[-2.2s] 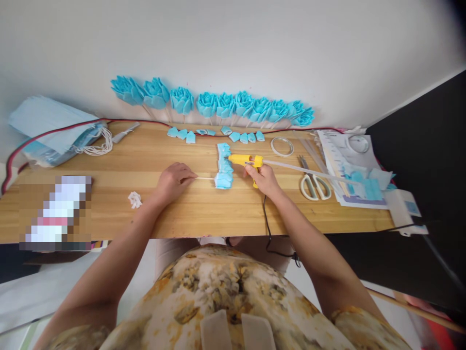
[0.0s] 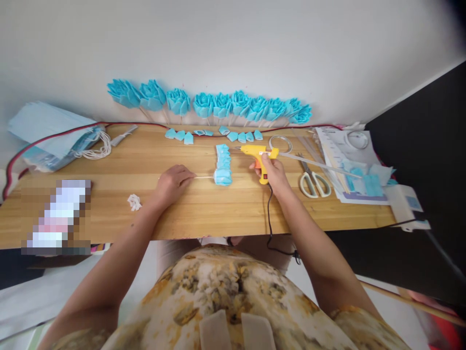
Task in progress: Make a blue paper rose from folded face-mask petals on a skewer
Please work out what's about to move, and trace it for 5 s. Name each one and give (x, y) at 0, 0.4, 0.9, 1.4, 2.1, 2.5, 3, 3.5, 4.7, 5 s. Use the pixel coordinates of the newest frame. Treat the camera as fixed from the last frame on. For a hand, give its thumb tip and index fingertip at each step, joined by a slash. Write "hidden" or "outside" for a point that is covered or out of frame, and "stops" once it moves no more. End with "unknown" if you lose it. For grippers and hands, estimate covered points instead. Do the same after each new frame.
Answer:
yellow hot glue gun: (257, 153) (258, 153) (257, 153) (258, 153) (258, 156) (257, 164) (254, 166) (253, 165) (261, 159) (254, 162)
right hand: (263, 152)/(253, 169) (264, 152)/(253, 169) (264, 152)/(252, 168) (263, 153)/(252, 168) (263, 156)/(253, 173) (259, 165)/(254, 179) (256, 166)/(252, 182) (254, 167)/(253, 183) (264, 161)/(255, 173) (255, 164)/(249, 177)

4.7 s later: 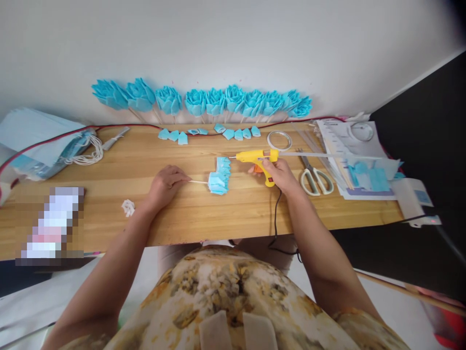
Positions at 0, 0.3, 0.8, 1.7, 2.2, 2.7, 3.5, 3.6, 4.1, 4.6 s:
yellow hot glue gun: (258, 157) (251, 161) (249, 162) (250, 162) (257, 155) (246, 158) (244, 159) (245, 159) (248, 159) (250, 160)
right hand: (260, 160)/(253, 172) (251, 163)/(247, 176) (247, 164)/(247, 179) (248, 166)/(250, 180) (259, 156)/(250, 170) (244, 161)/(243, 176) (241, 163)/(243, 178) (242, 163)/(244, 178) (244, 163)/(247, 178) (247, 163)/(252, 180)

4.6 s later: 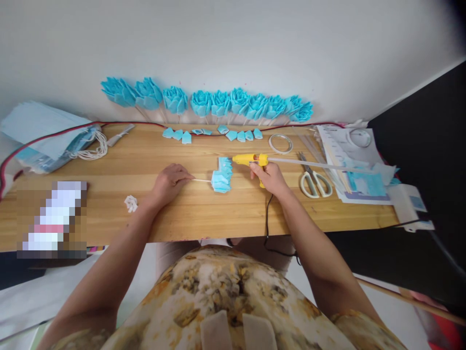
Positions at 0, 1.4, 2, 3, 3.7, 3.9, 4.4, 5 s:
yellow hot glue gun: (253, 160) (262, 158) (246, 160) (244, 161) (248, 162) (248, 162) (284, 154) (299, 172)
right hand: (250, 164)/(254, 180) (260, 158)/(257, 174) (246, 162)/(245, 177) (241, 166)/(245, 179) (245, 165)/(250, 181) (245, 166)/(249, 181) (285, 150)/(273, 168) (292, 179)/(294, 158)

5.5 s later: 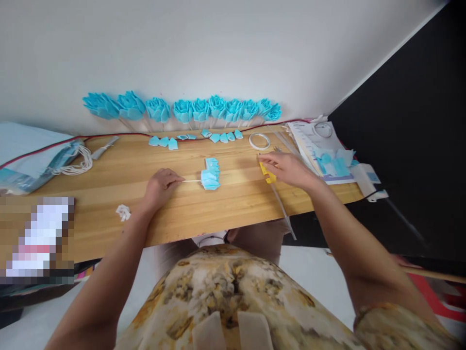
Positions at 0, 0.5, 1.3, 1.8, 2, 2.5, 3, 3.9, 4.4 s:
right hand: (263, 164)/(254, 159) (225, 156)/(218, 156) (215, 156)/(214, 159) (216, 157)/(214, 160) (216, 156)/(215, 160) (211, 151)/(211, 156) (210, 154)/(211, 158) (211, 163)/(212, 167) (211, 168)/(212, 172)

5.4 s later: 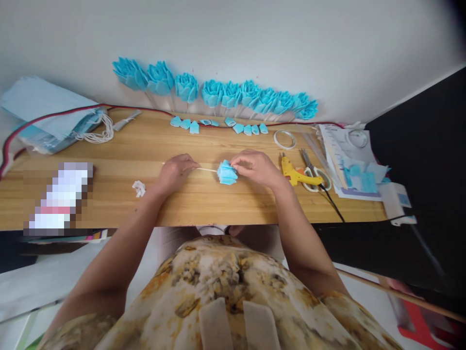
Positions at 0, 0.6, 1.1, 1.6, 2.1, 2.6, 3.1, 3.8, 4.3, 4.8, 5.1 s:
blue petal rose on a skewer: (227, 173) (228, 174) (228, 175) (229, 175) (229, 176) (228, 175) (228, 149) (214, 136) (220, 138) (197, 116) (186, 106)
left hand: (194, 166)/(200, 169) (204, 166)/(207, 165) (215, 163)/(226, 168) (216, 164)/(225, 171) (216, 165)/(225, 172) (214, 173)/(216, 172) (215, 147)/(212, 155) (216, 142)/(213, 136) unknown
right hand: (233, 167)/(230, 169) (235, 169)/(229, 171) (240, 166)/(231, 172) (247, 169)/(230, 173) (249, 165)/(233, 170) (263, 152)/(243, 156) (275, 143)/(259, 129) (213, 170)/(246, 76) (204, 158)/(239, 84) (214, 165)/(246, 91) (244, 126)/(251, 98)

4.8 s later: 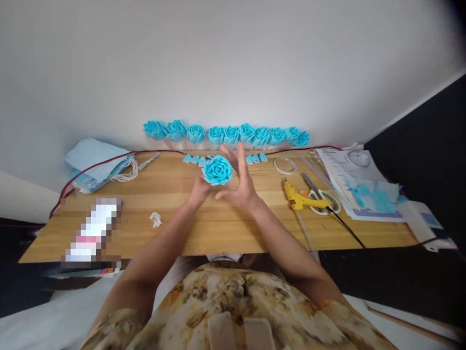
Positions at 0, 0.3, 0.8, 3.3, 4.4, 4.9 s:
blue petal rose on a skewer: (203, 158) (195, 150) (193, 144) stops
right hand: (218, 198)/(239, 140) (241, 162)/(246, 140) (255, 165)/(256, 146) unknown

